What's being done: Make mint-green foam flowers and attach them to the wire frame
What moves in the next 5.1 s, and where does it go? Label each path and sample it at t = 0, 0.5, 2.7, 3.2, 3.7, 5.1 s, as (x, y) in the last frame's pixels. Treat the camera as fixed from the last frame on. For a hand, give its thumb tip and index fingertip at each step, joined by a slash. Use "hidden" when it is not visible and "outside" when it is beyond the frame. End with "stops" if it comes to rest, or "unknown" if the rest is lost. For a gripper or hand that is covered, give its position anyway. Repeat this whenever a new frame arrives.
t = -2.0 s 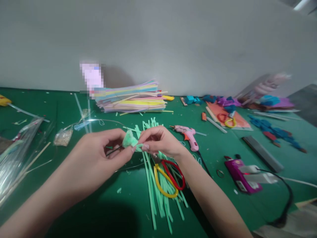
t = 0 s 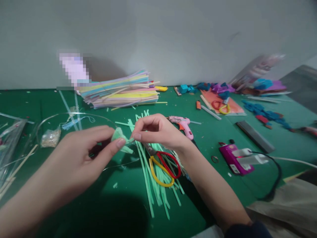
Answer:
mint-green foam flower on thin wire: (119, 136) (119, 136) (116, 130) (117, 133) (119, 135) (120, 134)

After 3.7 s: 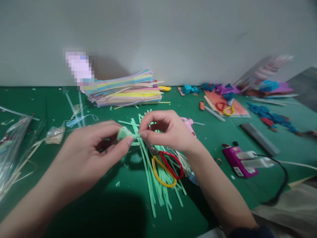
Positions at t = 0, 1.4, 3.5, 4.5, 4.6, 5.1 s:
mint-green foam flower on thin wire: (125, 134) (126, 132) (124, 125) (134, 137) stops
pink hot glue gun: (188, 124) hidden (185, 115) (179, 123) stops
left hand: (130, 138)/(122, 149) (125, 138)/(115, 153) (124, 131)/(119, 143) (129, 143)/(125, 153) stops
right hand: (140, 138)/(143, 136) (135, 139)/(137, 137) (178, 130)/(186, 125) (175, 134)/(184, 131) stops

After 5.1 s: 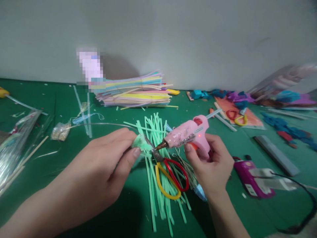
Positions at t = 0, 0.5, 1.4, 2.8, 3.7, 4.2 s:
right hand: (185, 143)/(195, 140) (186, 143)/(197, 139) (187, 144)/(197, 139) (188, 143)/(199, 138) (185, 143)/(195, 139) (190, 134)/(195, 138)

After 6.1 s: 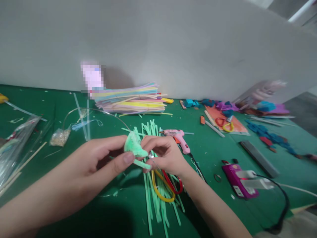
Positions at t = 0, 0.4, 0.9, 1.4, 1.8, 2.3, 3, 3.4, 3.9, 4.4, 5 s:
mint-green foam flower on thin wire: (134, 145) (132, 139) (127, 137) (129, 135) (131, 141) (130, 144) (131, 147) (132, 147) (130, 145) (134, 150) (135, 148)
left hand: (133, 153)/(128, 168) (135, 147)/(122, 168) (136, 150)/(138, 148) (134, 145)/(120, 157) (137, 147)/(129, 161) (139, 152)/(128, 168) (138, 154)/(127, 168) (136, 152)/(121, 168) (136, 149)/(118, 164) (136, 152)/(123, 171) (138, 151)/(119, 169)
right hand: (140, 171)/(140, 160) (136, 158)/(136, 153) (148, 136)/(143, 143) (145, 147)/(143, 142) (143, 146)/(144, 145) (143, 148)/(145, 148) (145, 147)/(145, 152) (143, 149)/(142, 151) (135, 158)/(140, 151) (147, 149)/(145, 149) (140, 162)/(143, 157)

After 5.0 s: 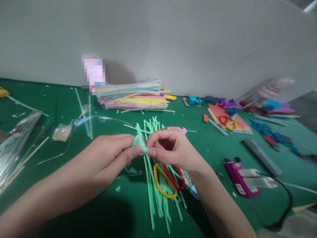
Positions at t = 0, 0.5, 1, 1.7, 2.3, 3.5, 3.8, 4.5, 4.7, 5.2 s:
mint-green foam flower on thin wire: (140, 143) (135, 136) (138, 140) (138, 136) (135, 133) (131, 128) (130, 128) (142, 139) (143, 141) (141, 140)
left hand: (143, 147)/(123, 165) (137, 140)/(118, 161) (136, 139)/(126, 162) (139, 138)/(132, 152) (134, 131)/(124, 150) (129, 128)/(117, 144) (129, 128)/(117, 144) (139, 139)/(128, 155) (142, 142)/(132, 156) (139, 141)/(131, 157)
right hand: (144, 158)/(148, 153) (169, 120)/(164, 129) (151, 139)/(151, 149) (143, 140)/(145, 149) (167, 124)/(149, 136) (167, 126)/(172, 151) (171, 124)/(165, 146) (150, 141)/(146, 151) (148, 144)/(147, 155) (148, 147)/(149, 156)

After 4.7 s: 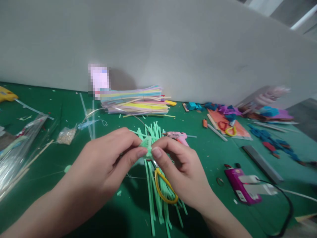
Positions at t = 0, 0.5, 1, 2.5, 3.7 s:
mint-green foam flower on thin wire: (147, 146) (144, 145) (144, 143) (142, 141) (145, 141)
right hand: (151, 149)/(150, 159) (151, 152)/(151, 160) (144, 156)/(150, 149) (150, 146)/(153, 148) (154, 148)/(155, 146)

